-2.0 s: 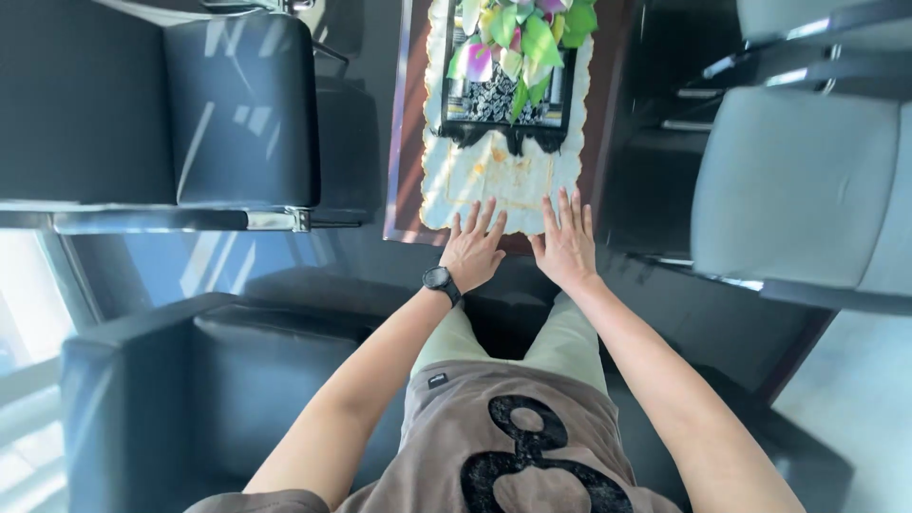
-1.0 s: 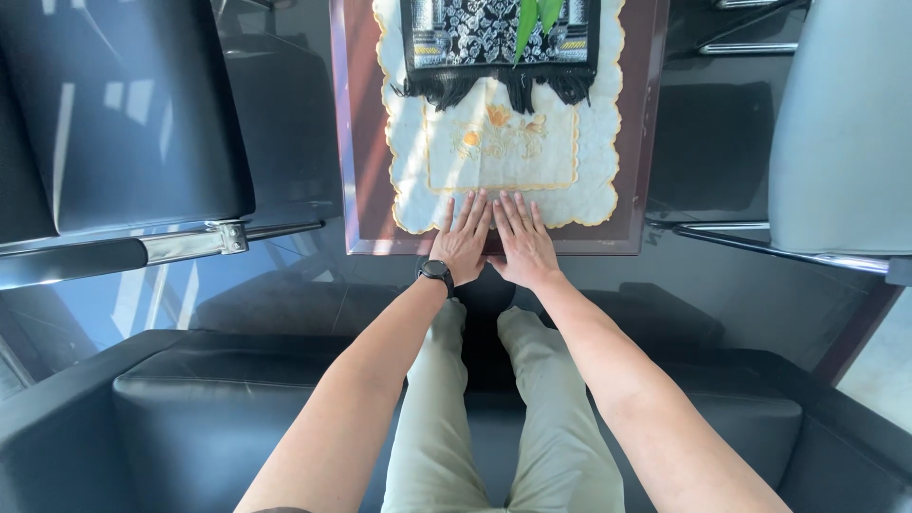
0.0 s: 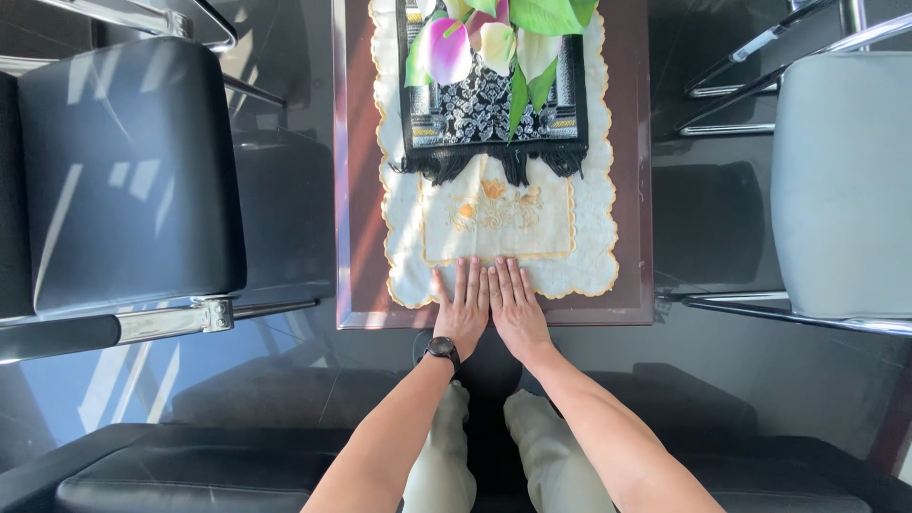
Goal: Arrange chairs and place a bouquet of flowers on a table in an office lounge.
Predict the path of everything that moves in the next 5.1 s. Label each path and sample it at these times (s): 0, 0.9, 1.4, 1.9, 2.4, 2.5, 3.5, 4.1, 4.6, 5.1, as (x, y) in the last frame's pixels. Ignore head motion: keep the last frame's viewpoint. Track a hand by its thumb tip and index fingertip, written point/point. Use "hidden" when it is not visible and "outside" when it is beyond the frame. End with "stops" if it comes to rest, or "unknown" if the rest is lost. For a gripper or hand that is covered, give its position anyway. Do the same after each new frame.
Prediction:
dark red-brown coffee table: (492, 93) (492, 93) (492, 93) (492, 93) (492, 93) (492, 93) outside outside outside (493, 17)
left hand: (480, 306)/(484, 268) (483, 303)/(485, 268) (487, 306)/(486, 263) (489, 282)/(470, 238) (417, 152)/(395, 118) (409, 127)/(386, 93) (400, 62)/(379, 26) stops
right hand: (499, 303)/(494, 268) (503, 302)/(496, 267) (508, 302)/(498, 265) (494, 291)/(502, 238) (584, 132)/(607, 97) (593, 113)/(615, 78) (610, 48)/(623, 16) (614, 51)/(627, 16) stops

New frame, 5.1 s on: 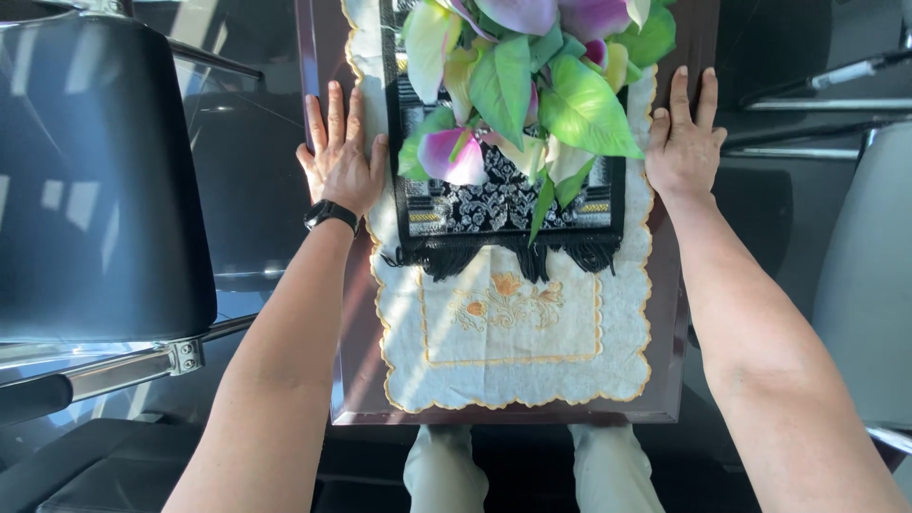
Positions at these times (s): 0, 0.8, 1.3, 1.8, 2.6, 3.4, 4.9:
right hand: (661, 113)/(681, 69) (659, 111)/(679, 64) (660, 111)/(679, 63) (660, 112)/(680, 69) (663, 105)/(684, 61) (664, 110)/(687, 60) (646, 129)/(662, 81)

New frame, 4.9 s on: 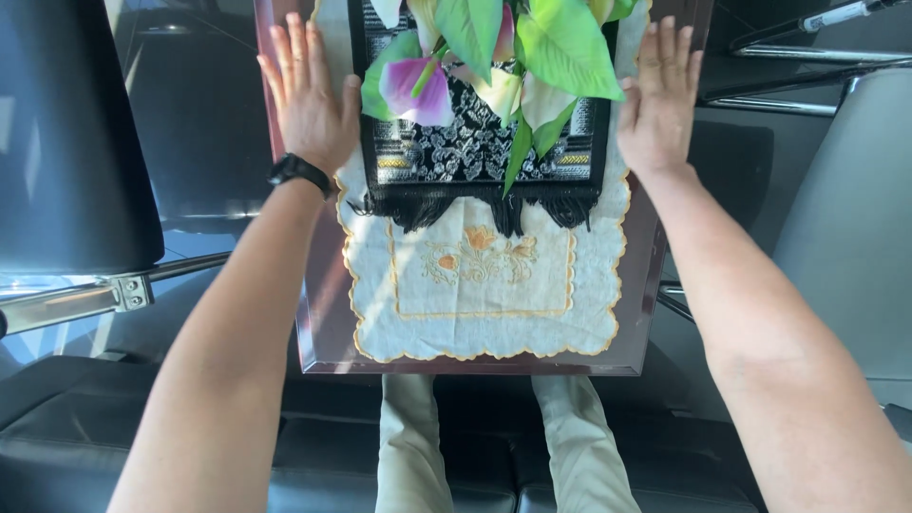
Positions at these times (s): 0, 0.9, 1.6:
left hand: (356, 83)/(311, 29) (400, 120)/(357, 64) (346, 211)/(307, 169)
right hand: (632, 80)/(653, 24) (573, 122)/(587, 79) (514, 172)/(531, 129)

